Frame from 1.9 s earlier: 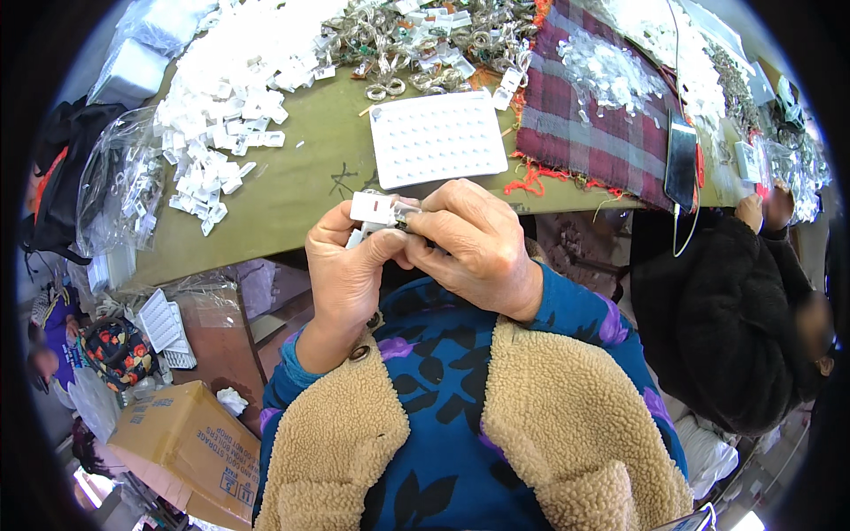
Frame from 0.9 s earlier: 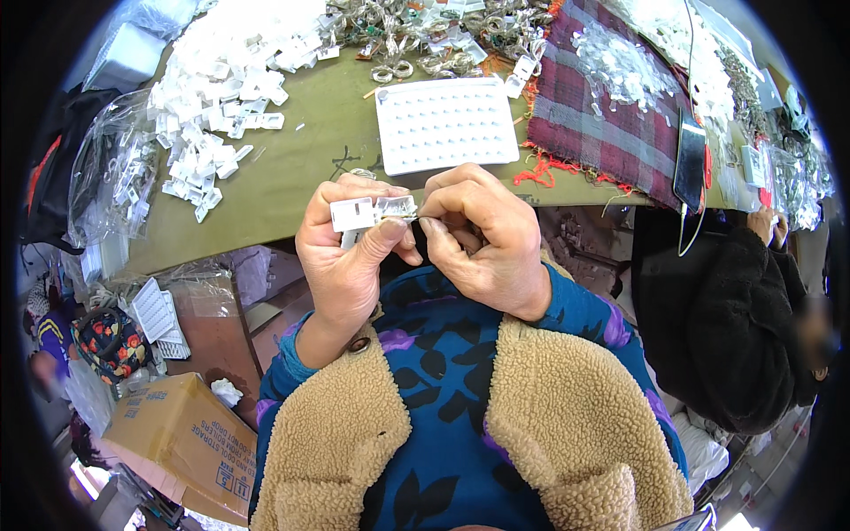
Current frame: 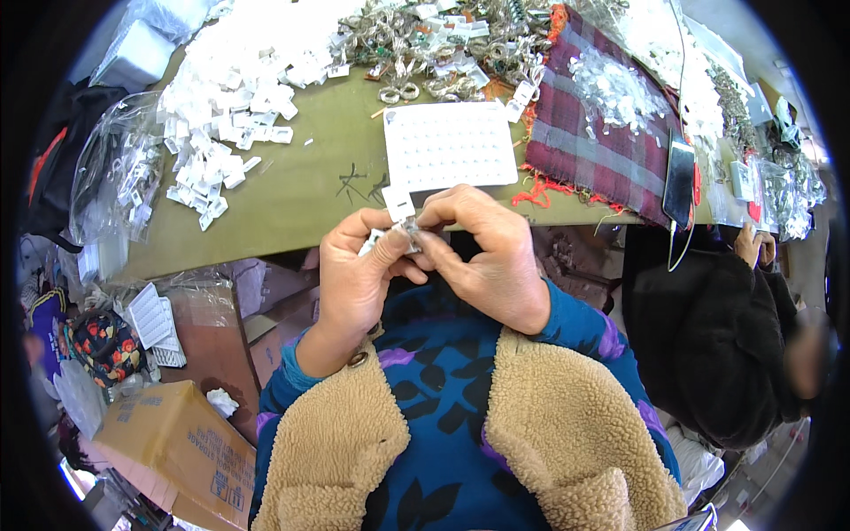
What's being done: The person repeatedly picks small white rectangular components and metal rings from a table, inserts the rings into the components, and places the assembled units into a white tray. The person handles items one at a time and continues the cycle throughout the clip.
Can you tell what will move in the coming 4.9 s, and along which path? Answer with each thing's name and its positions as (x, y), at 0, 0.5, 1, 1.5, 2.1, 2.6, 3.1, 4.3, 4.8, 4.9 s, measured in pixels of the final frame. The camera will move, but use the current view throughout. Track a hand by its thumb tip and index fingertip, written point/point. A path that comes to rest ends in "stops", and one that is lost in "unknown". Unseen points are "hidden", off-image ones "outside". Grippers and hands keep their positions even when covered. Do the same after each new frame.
white hinged battery case with wire: (402, 216) (352, 191) (350, 178) (379, 204) (334, 175) (314, 161) (338, 152) (362, 132) (352, 146) (343, 153)
empty white plastic tray: (450, 145) (429, 148) (446, 150) (449, 146) (502, 146) (560, 126) (423, 165) (146, 311) stops
left hand: (397, 227)/(409, 215) (337, 207)/(357, 193) (346, 190)/(356, 176) (405, 197)/(404, 189) (340, 188)/(341, 177) (322, 174)/(318, 164) (347, 170)/(338, 162) (370, 148)/(356, 144) (357, 165)/(346, 159) (351, 167)/(343, 162)
right hand: (427, 234)/(431, 224) (427, 139)/(423, 127) (495, 128)/(498, 104) (502, 162)/(512, 134) (555, 152)/(557, 136) (612, 153)/(610, 140) (500, 172)/(508, 120) (272, 346)/(265, 338) (379, 289)/(370, 269) (379, 296)/(369, 279)

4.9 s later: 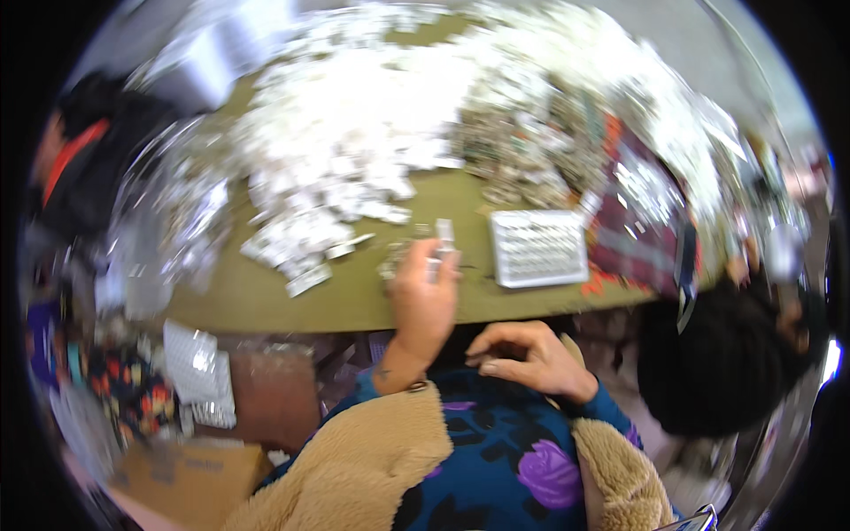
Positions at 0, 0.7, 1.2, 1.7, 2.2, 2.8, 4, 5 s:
white hinged battery case with wire: (444, 239) (401, 249) (405, 244) (428, 222) (421, 237) (440, 240) (416, 241) (473, 286)
white hinged battery case with wire: (591, 206) (591, 206) (591, 206) (600, 208) (608, 210) hidden hidden hidden
left hand: (452, 254)/(442, 248) (413, 257)/(404, 251) (419, 254)/(405, 246) (438, 236)/(421, 229) (432, 253)/(423, 243) (445, 254)/(435, 242) (418, 254)/(417, 239) (456, 297)/(467, 281)
right hand: (487, 370)/(475, 355) (593, 253)/(594, 253) (581, 240)/(582, 230) (569, 216)/(566, 203) (607, 221)/(609, 219) (512, 185)/(509, 180) (576, 208)/(566, 194) (506, 307)/(504, 294)

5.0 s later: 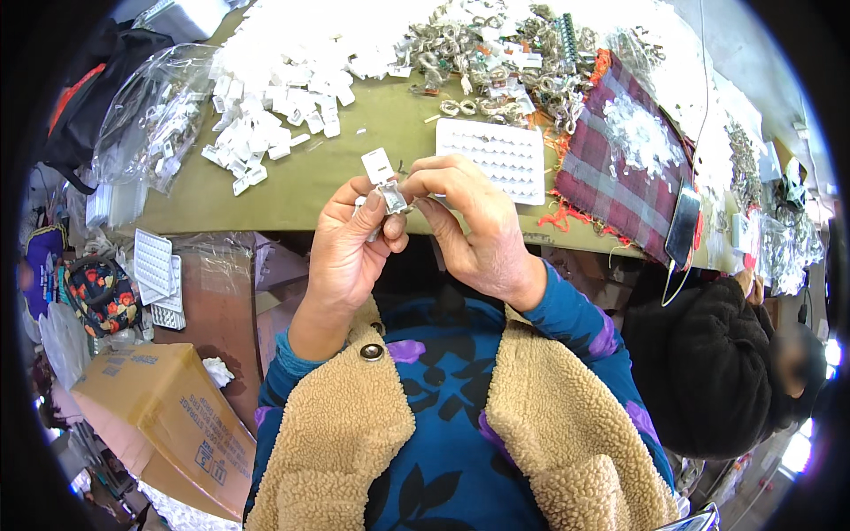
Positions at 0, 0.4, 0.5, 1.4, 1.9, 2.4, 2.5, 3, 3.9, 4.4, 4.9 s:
white hinged battery case with wire: (385, 181) (414, 204) (421, 207) (491, 225) (491, 215) (499, 228) (492, 222) (462, 230) (474, 223) (516, 246) (460, 220)
left hand: (369, 192)/(388, 179) (401, 217)/(409, 217) (407, 220)/(415, 219) (480, 226)/(486, 224) (480, 216)/(489, 211) (477, 230)/(494, 224) (472, 229)/(487, 223) (463, 238)/(465, 234) (478, 228)/(481, 215) (502, 251)/(506, 247) (456, 231)/(463, 230)
right hand: (421, 208)/(412, 188) (429, 249)/(413, 218) (441, 252)/(432, 221) (534, 187)/(532, 169) (527, 223)/(534, 211) (519, 242)/(522, 218) (505, 247)/(507, 219) (544, 180)/(552, 153) (529, 225)/(545, 206) (528, 253)/(543, 241) (481, 264)/(480, 234)

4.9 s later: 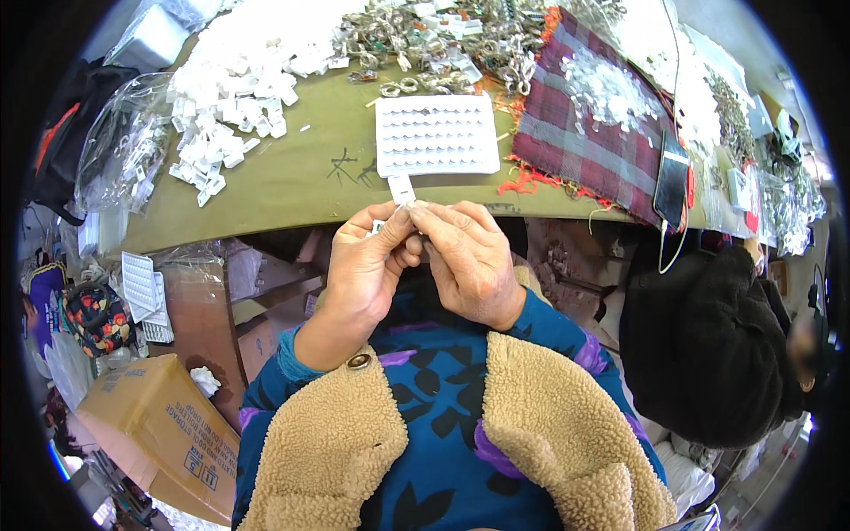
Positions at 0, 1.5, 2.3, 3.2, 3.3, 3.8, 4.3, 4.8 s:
white hinged battery case with wire: (404, 198) (460, 224) (465, 239) (454, 222) (455, 223) (464, 221) (437, 228) (419, 241)
left hand: (403, 211)/(413, 209) (439, 201)/(453, 215) (466, 244)/(471, 237) (445, 216)/(458, 208) (449, 218)/(459, 209) (461, 218)/(468, 208) (418, 225)/(439, 208) (405, 237)/(424, 219)
right hand: (433, 242)/(418, 208) (466, 239)/(484, 228) (468, 251)/(484, 243) (547, 194)/(553, 183) (586, 161)/(588, 154) (578, 142)/(579, 142) (458, 224)/(460, 214) (446, 239)/(444, 232)

